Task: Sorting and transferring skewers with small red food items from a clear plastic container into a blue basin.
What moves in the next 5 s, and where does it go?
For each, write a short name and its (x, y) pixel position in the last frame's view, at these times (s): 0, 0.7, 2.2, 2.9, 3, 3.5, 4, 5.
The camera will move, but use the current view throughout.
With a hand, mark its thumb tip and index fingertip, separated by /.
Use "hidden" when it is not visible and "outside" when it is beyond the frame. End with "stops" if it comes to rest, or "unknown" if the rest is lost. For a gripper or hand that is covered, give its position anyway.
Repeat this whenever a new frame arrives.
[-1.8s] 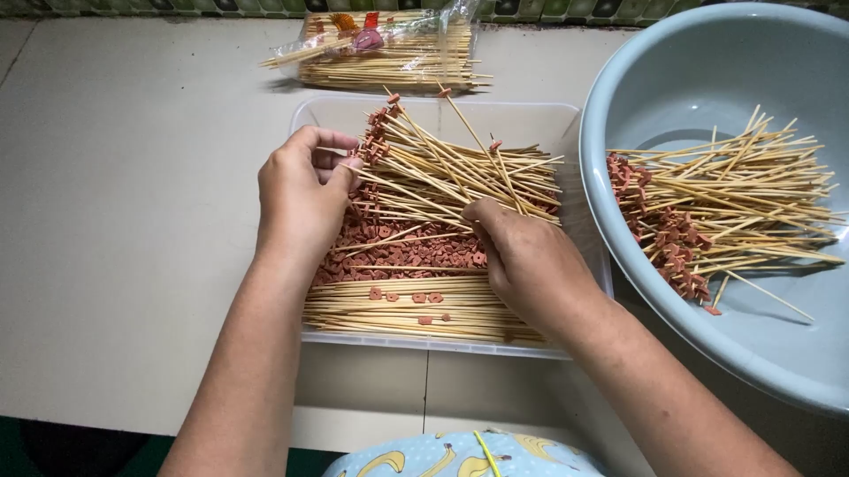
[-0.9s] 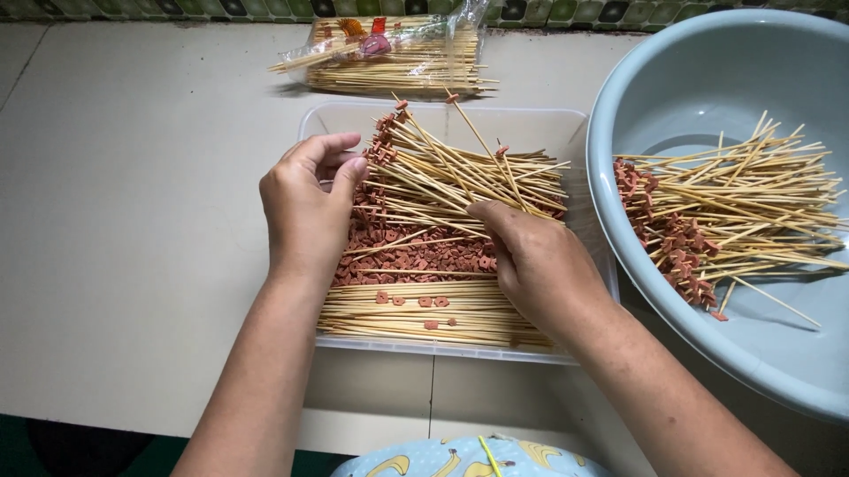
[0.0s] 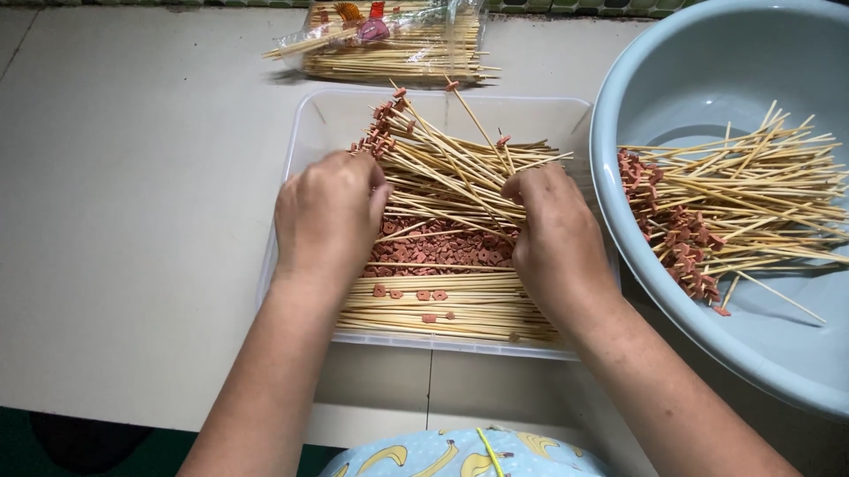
small bunch of bamboo skewers: hidden hidden (441, 284) (446, 282) (446, 281) (445, 281) (448, 282) (454, 193)
left hand: (379, 189)/(373, 190) (342, 219)/(354, 222) (338, 233)/(349, 240) (340, 242)/(352, 250) (342, 231)/(356, 235) (352, 238)/(362, 247) (358, 248)/(364, 243) (366, 155)/(376, 142)
right hand: (538, 215)/(507, 193) (456, 327)/(457, 313) (469, 297)/(460, 293) (473, 294)/(466, 291) (474, 295)/(469, 292) (471, 294)/(469, 289) (473, 293)/(472, 289) (493, 225)/(463, 200)

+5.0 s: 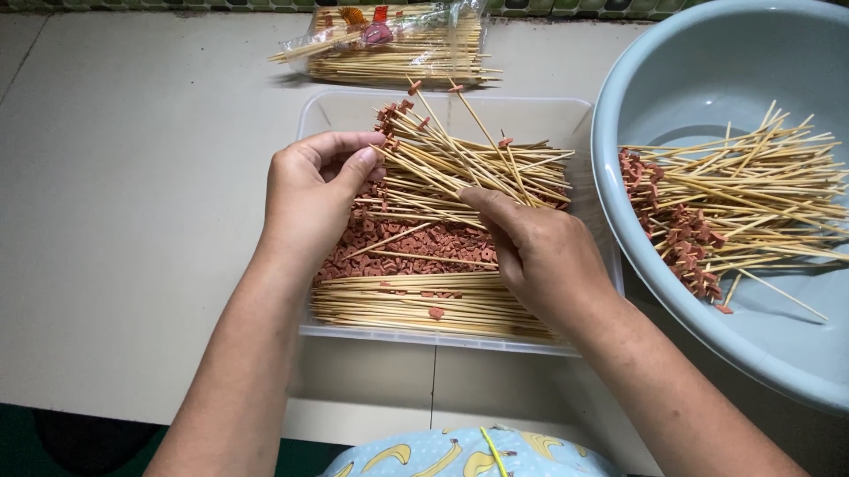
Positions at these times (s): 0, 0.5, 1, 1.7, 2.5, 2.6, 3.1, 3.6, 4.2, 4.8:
small bunch of bamboo skewers: (458, 191) (460, 196) (465, 198) (477, 190) hidden hidden hidden hidden hidden hidden
left hand: (371, 152)/(382, 140) (374, 161)/(379, 149) (381, 171)/(392, 153) (381, 180)/(381, 151) (385, 262)/(374, 253) (381, 262)/(373, 253) (365, 244)/(369, 246) (381, 238)/(373, 236) (336, 217)/(336, 226) (345, 222)/(348, 217)
right hand: (497, 222)/(467, 197) (498, 227)/(466, 201) (497, 228)/(465, 201) (515, 219)/(503, 201) (461, 317)/(463, 302) (463, 319)/(461, 302) (469, 319)/(463, 312) (470, 311)/(460, 305) stops

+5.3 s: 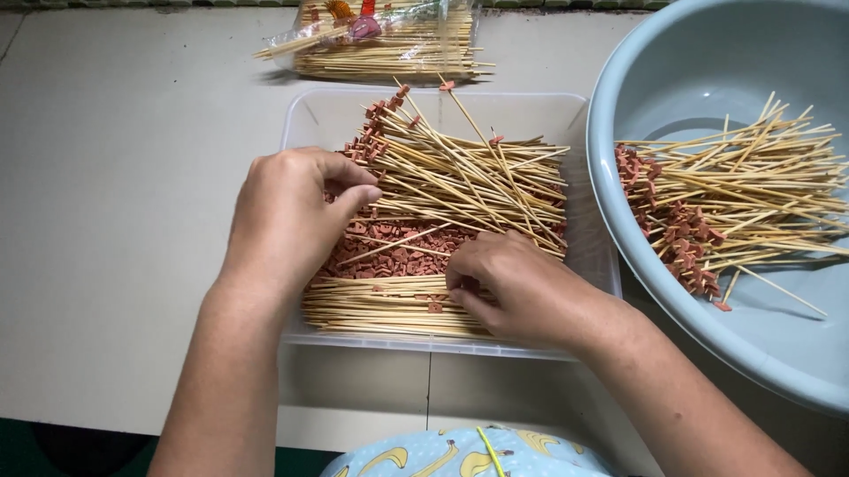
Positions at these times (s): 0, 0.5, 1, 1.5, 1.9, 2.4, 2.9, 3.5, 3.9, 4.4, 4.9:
small bunch of bamboo skewers: (432, 286) (438, 201) (432, 200) (436, 201) (439, 203) (454, 197) (458, 197) hidden hidden hidden hidden
left hand: (363, 192)/(369, 186) (324, 148)/(325, 132) (324, 150)/(329, 130) (349, 162)/(350, 143) (354, 160)/(355, 150) (358, 176)/(361, 156) (372, 184)/(376, 160) (384, 194)/(387, 188) (410, 257)/(413, 261) (408, 261)/(408, 259) (405, 264)/(408, 263)
right hand: (459, 296)/(450, 292) (480, 236)/(450, 206) (477, 231)/(439, 201) (480, 232)/(442, 200) (477, 233)/(440, 202) (510, 219)/(494, 216) (497, 228)/(486, 208) (449, 298)/(446, 294) (448, 318)/(442, 306) (451, 323)/(447, 308) (454, 324)/(452, 313)

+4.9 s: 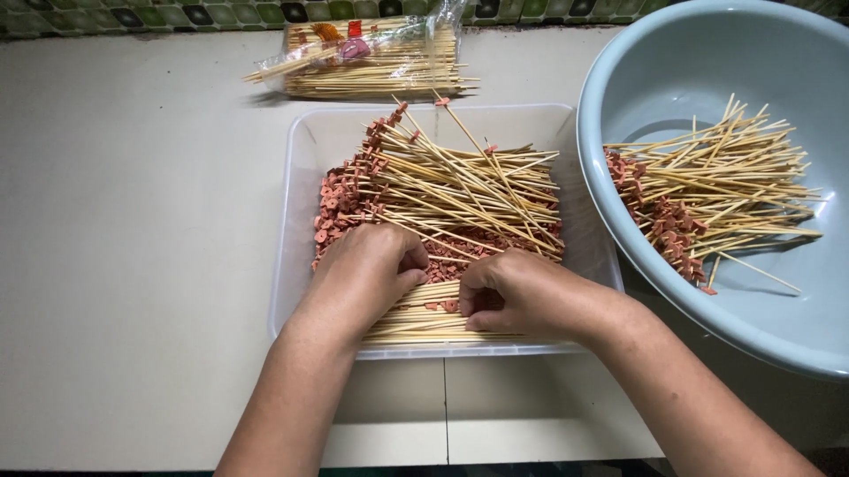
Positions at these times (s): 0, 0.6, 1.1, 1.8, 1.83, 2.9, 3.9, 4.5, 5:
small bunch of bamboo skewers: hidden hidden hidden hidden hidden hidden (442, 319) (442, 238) (443, 224)
left hand: (415, 275)/(417, 274) (420, 261)/(420, 261) (419, 272)/(417, 276) (376, 259)/(362, 256) (372, 260)/(364, 261) (361, 245)/(363, 237) (386, 245)/(391, 224) (355, 189)/(370, 180) (355, 186)/(375, 171)
right hand: (470, 331)/(466, 320) (468, 316)/(471, 307) (470, 330)/(475, 322) (465, 338)/(472, 332) (465, 337)/(472, 332) (465, 335)/(474, 329) (466, 325)/(471, 325) (476, 254)/(452, 241) (484, 244)/(445, 217)

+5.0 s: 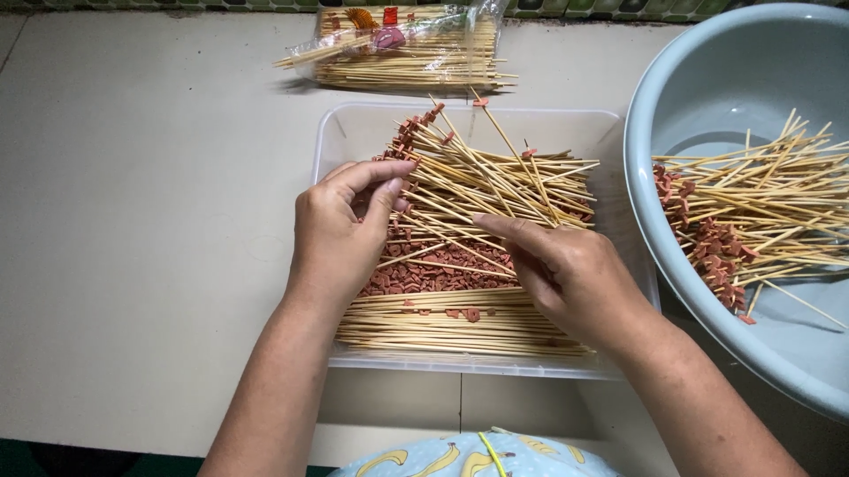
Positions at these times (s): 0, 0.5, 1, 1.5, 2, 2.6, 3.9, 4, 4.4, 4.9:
small bunch of bamboo skewers: (478, 225) (478, 227) (476, 227) (488, 216) (492, 209) (498, 204) hidden hidden hidden hidden
small bunch of bamboo skewers: hidden hidden hidden hidden hidden hidden (464, 297) (464, 299) (465, 298) (471, 269)
left hand: (391, 181)/(412, 167) (408, 197)/(416, 183) (420, 199)/(431, 184) (401, 184)/(411, 170) (408, 181)/(393, 156) (431, 270)/(423, 267) (394, 260)/(400, 268) (393, 262)/(400, 273) (408, 274)/(401, 273) (421, 211)/(427, 206)
right hand: (518, 248)/(480, 218) (517, 254)/(479, 223) (510, 256)/(474, 221) (525, 238)/(502, 220) (535, 230)/(513, 220) (551, 228)/(524, 209) (490, 299)/(495, 299) (492, 300)/(493, 301) (492, 301)/(495, 301) (503, 275)/(494, 277)

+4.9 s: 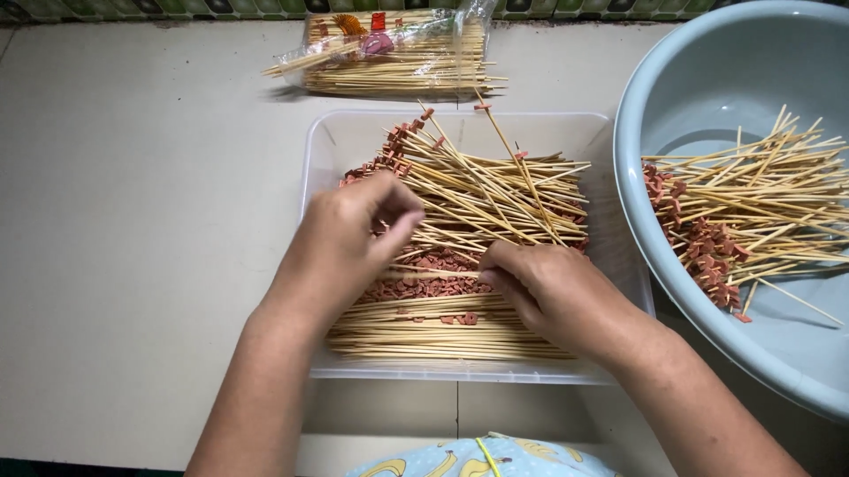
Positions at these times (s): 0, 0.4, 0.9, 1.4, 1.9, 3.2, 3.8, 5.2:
small bunch of bamboo skewers: (464, 274) (474, 218) (469, 211) (471, 214) (472, 217) (490, 223) hidden hidden
left hand: (412, 218)/(418, 213) (353, 151)/(361, 136) (348, 154)/(352, 134) (349, 154)/(345, 129) (352, 160)/(337, 99) (394, 245)/(394, 240) (386, 275)/(384, 272) (364, 236)/(381, 234)
right hand: (497, 280)/(488, 283) (514, 242)/(498, 231) (523, 237)/(492, 218) (523, 238)/(492, 219) (530, 251)/(493, 217) (572, 233)/(547, 201) (485, 341)/(484, 332) (485, 333)/(488, 333)

